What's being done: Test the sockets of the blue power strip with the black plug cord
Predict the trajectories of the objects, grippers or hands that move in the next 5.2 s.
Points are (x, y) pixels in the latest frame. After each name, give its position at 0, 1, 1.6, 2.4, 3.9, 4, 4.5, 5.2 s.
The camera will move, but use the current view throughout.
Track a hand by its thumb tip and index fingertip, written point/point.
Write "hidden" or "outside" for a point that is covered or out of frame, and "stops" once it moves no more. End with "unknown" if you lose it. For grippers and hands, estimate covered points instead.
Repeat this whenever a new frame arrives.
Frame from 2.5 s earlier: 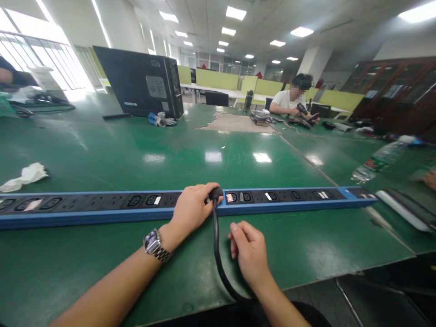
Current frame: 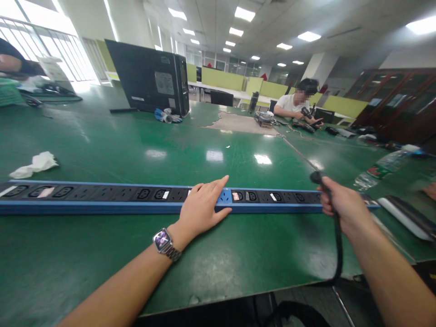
black power cord with plug: (317, 178) (172, 192) (228, 195) (235, 184) (315, 193) (315, 192) (314, 195) (196, 194)
left hand: (237, 204)/(236, 175) (175, 189)/(187, 177) (230, 195)/(239, 184) (232, 204)/(232, 177) (234, 203)/(235, 184) (234, 203)/(234, 184) (234, 203)/(235, 185) (206, 196)/(213, 183)
right hand: (322, 177)/(321, 189) (255, 217)/(255, 231) (255, 209)/(252, 223) (248, 182)/(244, 195) (326, 189)/(332, 204) (326, 189)/(333, 204) (325, 191)/(332, 207) (220, 224)/(223, 228)

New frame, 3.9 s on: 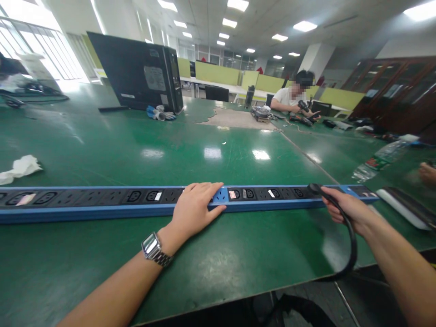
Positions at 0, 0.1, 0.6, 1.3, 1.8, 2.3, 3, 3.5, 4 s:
black power cord with plug: (315, 189) (315, 188) (314, 191) (189, 195) (188, 204) (155, 193) (165, 197) (195, 190) (222, 194)
left hand: (231, 203)/(231, 183) (231, 203)/(231, 183) (231, 203)/(232, 183) (200, 197)/(207, 183) (202, 212)/(208, 194) (170, 197)/(173, 180) (182, 196)/(182, 183) (210, 193)/(208, 181) (228, 194)/(234, 184)
right hand: (326, 184)/(333, 200) (326, 184)/(334, 200) (325, 187)/(333, 203) (214, 227)/(219, 231) (251, 219)/(254, 231) (251, 221)/(255, 236) (249, 222)/(255, 238) (249, 221)/(256, 236) (249, 200)/(246, 219)

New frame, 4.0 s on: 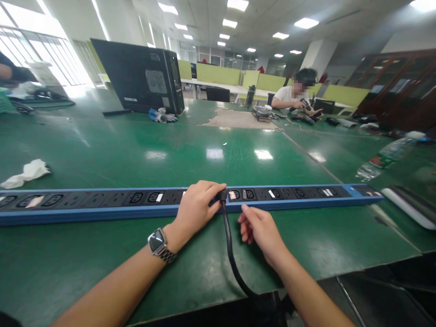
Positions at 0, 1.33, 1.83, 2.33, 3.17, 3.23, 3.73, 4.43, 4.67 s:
black power cord with plug: (223, 194) (262, 194) (318, 190) (270, 192) (162, 198) (161, 198) (165, 202) (220, 192) (218, 194)
left hand: (229, 195)/(234, 185) (226, 205)/(228, 180) (226, 204)/(228, 180) (228, 205)/(230, 178) (186, 197)/(184, 183) (184, 198)/(183, 184) (175, 201)/(186, 188) (228, 194)/(232, 183) (226, 195)/(231, 184)
right hand: (249, 201)/(247, 220) (276, 185)/(279, 202) (330, 184)/(336, 198) unknown

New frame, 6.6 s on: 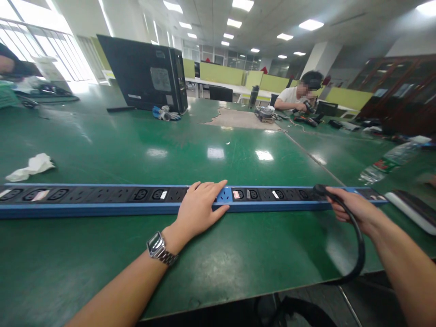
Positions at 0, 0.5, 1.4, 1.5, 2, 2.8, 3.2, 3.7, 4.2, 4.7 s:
black power cord with plug: (320, 190) (323, 180) (167, 190) (166, 189) (168, 191) (223, 191) (228, 191) (271, 191) stops
left hand: (235, 203)/(235, 180) (242, 205)/(244, 175) (191, 190)/(188, 183) (190, 188)/(187, 183) (190, 190)/(190, 182) (237, 193)/(238, 181) (234, 204)/(236, 172) (237, 204)/(237, 177) stops
right hand: (330, 187)/(338, 199) (323, 181)/(325, 196) (264, 219)/(264, 231) (265, 219)/(265, 231) (266, 218)/(265, 230) (263, 219)/(264, 234) (239, 183)/(238, 202) (286, 190)/(292, 204) (279, 196)/(282, 209) (283, 190)/(280, 199)

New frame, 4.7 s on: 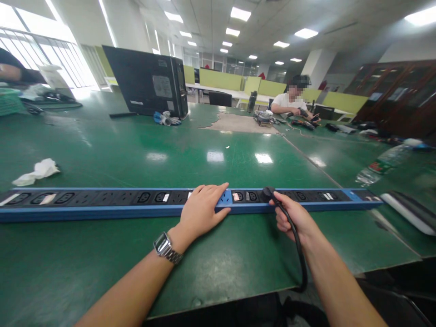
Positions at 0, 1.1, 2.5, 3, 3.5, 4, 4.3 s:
black power cord with plug: (268, 193) (319, 194) (167, 197) (168, 178) (226, 195) (237, 184) (272, 192)
left hand: (236, 205)/(237, 182) (237, 205)/(238, 183) (181, 200)/(181, 185) (189, 186)/(185, 173) (231, 197)/(237, 187) (230, 204)/(230, 178) (232, 205)/(232, 179)
right hand: (281, 191)/(278, 200) (329, 189)/(334, 201) (278, 223)/(277, 235) (275, 222)/(274, 235) (275, 219)/(274, 233) (248, 180)/(248, 197) (284, 187)/(287, 202)

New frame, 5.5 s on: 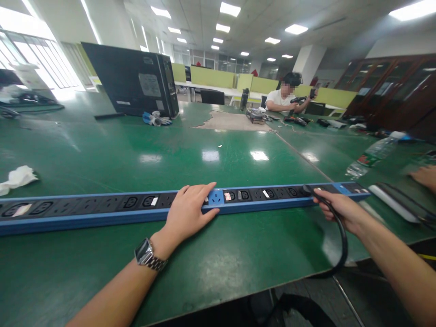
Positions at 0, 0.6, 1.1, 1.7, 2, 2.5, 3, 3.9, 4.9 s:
black power cord with plug: hidden (146, 188) (162, 202) (213, 195) (219, 197) (262, 191) (259, 193) (313, 189) (317, 182)
left hand: (225, 205)/(224, 182) (172, 191)/(165, 169) (180, 204)/(181, 191) (228, 197)/(227, 185) (227, 207)/(229, 179) (231, 206)/(225, 178) (231, 206)/(227, 181) stops

